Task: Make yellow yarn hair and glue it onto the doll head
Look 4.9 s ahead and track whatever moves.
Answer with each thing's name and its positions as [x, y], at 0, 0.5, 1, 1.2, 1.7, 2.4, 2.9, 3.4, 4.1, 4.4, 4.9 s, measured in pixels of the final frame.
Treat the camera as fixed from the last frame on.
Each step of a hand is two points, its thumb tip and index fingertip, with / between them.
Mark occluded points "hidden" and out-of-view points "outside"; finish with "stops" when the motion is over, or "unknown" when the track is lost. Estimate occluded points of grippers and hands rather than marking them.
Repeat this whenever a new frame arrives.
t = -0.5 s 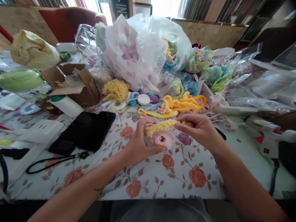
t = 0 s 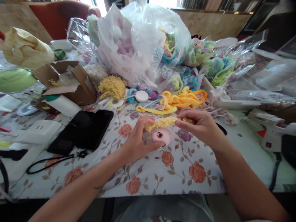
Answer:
doll head: [160, 135] [160, 135] [160, 134] [157, 131] [153, 125] [147, 121] [143, 119] [144, 120] [154, 116] [157, 119] [157, 121]
fuzzy yellow yarn strip: [163, 122] [163, 122] [163, 121] [162, 118] [159, 114] [152, 111] [147, 109] [146, 108] [154, 106] [158, 109] [157, 110]
left hand: [162, 144]/[154, 124] [161, 142]/[154, 122] [160, 141]/[155, 125] [157, 134]/[151, 121] [153, 126]/[144, 116] [147, 121]/[137, 113] [144, 118]/[133, 114] [144, 120]/[133, 115] [138, 116]/[142, 116] [145, 117]/[145, 120] [147, 121]/[144, 122]
right hand: [176, 121]/[176, 122] [175, 121]/[176, 123] [176, 122]/[177, 123] [175, 122]/[175, 120] [175, 122]/[178, 119] [164, 127]/[166, 125] [158, 129]/[159, 126] [157, 129]/[157, 129] [166, 123]/[166, 121] [168, 124]/[170, 123] [169, 123]/[169, 120]

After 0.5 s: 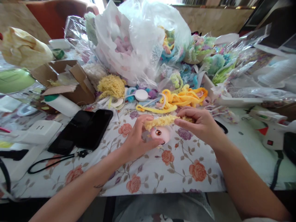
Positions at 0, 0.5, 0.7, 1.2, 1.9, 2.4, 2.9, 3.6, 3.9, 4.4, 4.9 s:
doll head: [160, 134] [160, 133] [156, 130] [153, 124] [146, 120] [143, 118] [143, 119] [153, 115] [157, 118] [157, 119] [155, 116]
fuzzy yellow yarn strip: [162, 121] [163, 120] [162, 117] [158, 113] [151, 109] [146, 108] [146, 107] [153, 104] [157, 108] [156, 109] [154, 106]
left hand: [161, 141]/[153, 121] [160, 140]/[155, 124] [157, 133]/[150, 119] [152, 124]/[144, 115] [146, 120]/[136, 112] [143, 117]/[132, 113] [143, 119]/[132, 114] [137, 115]/[141, 114] [144, 116]/[144, 119] [147, 120]/[144, 121] [146, 120]/[144, 120]
right hand: [175, 120]/[176, 121] [175, 120]/[176, 122] [175, 120]/[175, 118] [175, 120]/[178, 118] [164, 126]/[166, 124] [158, 127]/[159, 124] [157, 128]/[156, 128] [166, 121]/[166, 120] [168, 123]/[170, 122] [169, 122]/[169, 119] [156, 135]/[165, 113]

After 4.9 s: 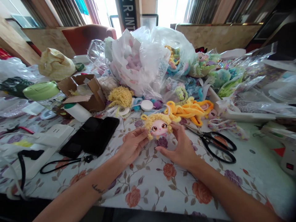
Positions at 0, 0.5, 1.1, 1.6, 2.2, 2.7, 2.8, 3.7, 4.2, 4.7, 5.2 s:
doll head: [159, 127] [161, 131] [164, 130] [160, 137] [160, 138] [158, 139] [153, 139] [161, 132] [158, 140] [152, 148] [152, 149]
fuzzy yellow yarn strip: [158, 117] [156, 122] [159, 122] [155, 127] [154, 128] [152, 129] [149, 128] [155, 124] [151, 131] [147, 139] [146, 141]
left hand: [149, 131]/[147, 131] [157, 140]/[155, 139] [161, 146]/[155, 132] [148, 128]/[152, 124] [150, 132]/[153, 128] [141, 125]/[149, 122] [139, 128]/[151, 119] [158, 144]/[153, 120] [137, 135]/[152, 119] [134, 133]/[156, 132] [136, 132]/[159, 133]
right hand: [158, 147]/[168, 125] [154, 144]/[168, 119] [159, 143]/[172, 120] [158, 150]/[167, 124] [158, 151]/[165, 125] [158, 152]/[164, 126] [157, 152]/[162, 128] [155, 148]/[166, 124] [157, 156]/[164, 127] [151, 163]/[155, 133] [152, 165]/[155, 135]

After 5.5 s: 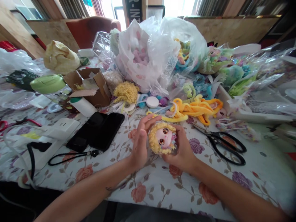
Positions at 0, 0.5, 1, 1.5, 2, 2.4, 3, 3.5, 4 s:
doll head: [164, 138] [173, 132] [171, 135] [172, 139] [169, 141] [167, 140] [167, 140] [169, 135] [170, 136]
fuzzy yellow yarn strip: [156, 129] [166, 126] [163, 128] [164, 133] [161, 134] [160, 131] [160, 131] [163, 126] [164, 126]
right hand: [162, 153]/[168, 127] [170, 141]/[176, 127] [167, 147]/[173, 128] [168, 154]/[176, 126] [166, 157]/[172, 128] [165, 154]/[174, 127] [166, 152]/[169, 130] [167, 147]/[176, 124] [168, 148]/[176, 127]

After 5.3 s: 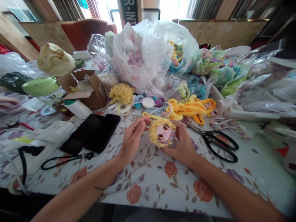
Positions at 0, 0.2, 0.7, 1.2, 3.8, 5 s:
doll head: [164, 133] [165, 131] [163, 129] [164, 132] [168, 133] [170, 136]
white hot glue gun: [289, 146] [289, 146] [289, 146] [289, 146] hidden [213, 146]
fuzzy yellow yarn strip: [158, 124] [159, 122] [159, 120] [160, 122] [168, 123] [169, 124]
left hand: [145, 123]/[151, 119] [151, 128]/[155, 123] [150, 127]/[152, 116] [153, 129]/[156, 122] [162, 122]/[164, 125] [167, 123]/[168, 128]
right hand: [162, 146]/[169, 121] [162, 143]/[172, 121] [160, 139]/[172, 123] [163, 142]/[168, 124] unknown

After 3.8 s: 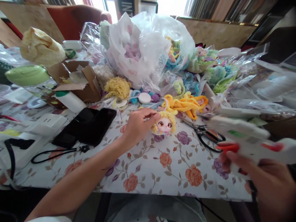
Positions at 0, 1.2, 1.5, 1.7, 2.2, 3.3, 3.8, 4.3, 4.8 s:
white hot glue gun: hidden [203, 135] [201, 134] [201, 135] [207, 135] [238, 115] [194, 111] [189, 113] [188, 113]
left hand: [159, 115]/[160, 118] [163, 116]/[164, 120] [164, 116]/[164, 121] [163, 117]/[165, 121] [164, 116]/[164, 121] [159, 115]/[159, 117] [154, 114]/[154, 117] stops

